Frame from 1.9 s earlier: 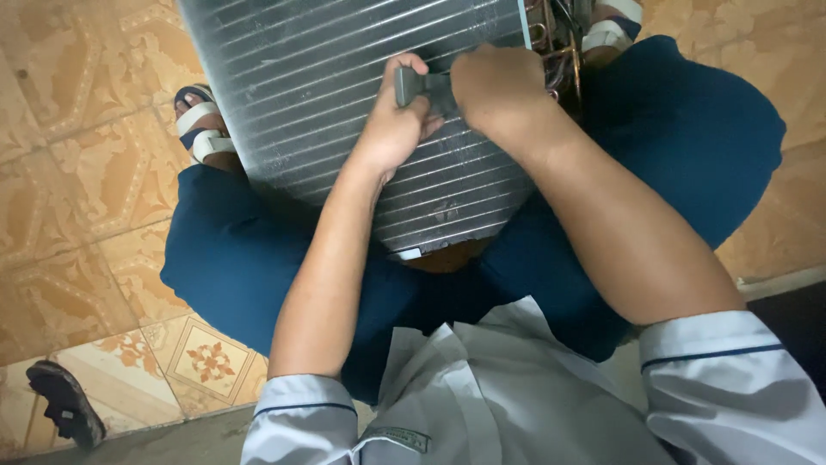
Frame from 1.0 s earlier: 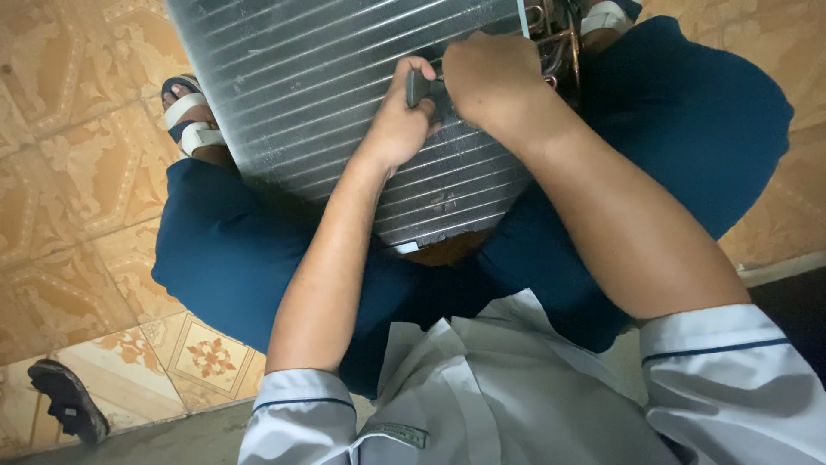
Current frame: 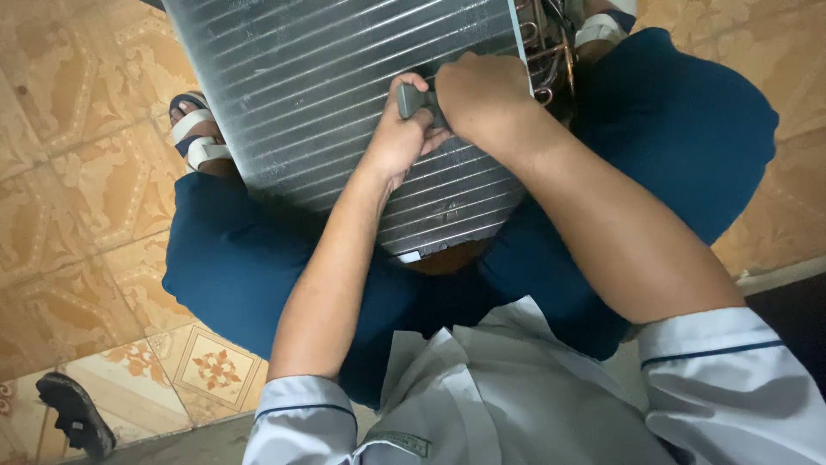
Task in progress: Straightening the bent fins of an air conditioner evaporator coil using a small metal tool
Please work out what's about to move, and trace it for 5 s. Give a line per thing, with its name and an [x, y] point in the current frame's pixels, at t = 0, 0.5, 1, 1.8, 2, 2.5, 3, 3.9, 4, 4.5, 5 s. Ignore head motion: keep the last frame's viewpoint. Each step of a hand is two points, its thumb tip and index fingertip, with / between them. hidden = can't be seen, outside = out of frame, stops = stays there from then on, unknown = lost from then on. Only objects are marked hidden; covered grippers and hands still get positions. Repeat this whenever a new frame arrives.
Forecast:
left hand: [428, 121]/[424, 82] [409, 109]/[413, 76] [421, 116]/[424, 82] [422, 118]/[426, 85] [421, 119]/[427, 84] [423, 122]/[432, 87] [426, 117]/[428, 84] [418, 119]/[421, 82] stops
right hand: [460, 103]/[469, 100] [471, 94]/[472, 101] [471, 93]/[473, 101] [476, 91]/[474, 93] [474, 91]/[474, 92] [473, 92]/[474, 99] [468, 90]/[471, 101] [471, 90]/[478, 100] [472, 91]/[476, 100] [476, 94]/[476, 101] [477, 101]/[474, 98]

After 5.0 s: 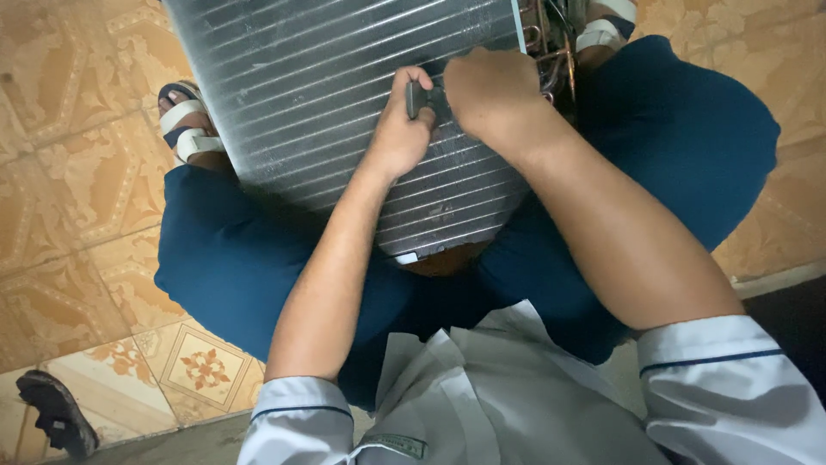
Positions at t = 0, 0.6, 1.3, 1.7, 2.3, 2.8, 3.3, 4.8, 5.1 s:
left hand: [421, 119]/[428, 82] [428, 117]/[436, 83] [430, 116]/[432, 83] [426, 108]/[430, 78] [437, 107]/[439, 75] [436, 117]/[440, 78] [433, 129]/[439, 88] [428, 117]/[436, 82] [423, 117]/[431, 80]
right hand: [480, 102]/[477, 99] [480, 97]/[475, 99] [472, 92]/[475, 94] [469, 89]/[471, 85] [458, 84]/[457, 76] [460, 80]/[461, 79] [461, 89]/[462, 93] [472, 79]/[470, 84] [472, 79]/[471, 76]

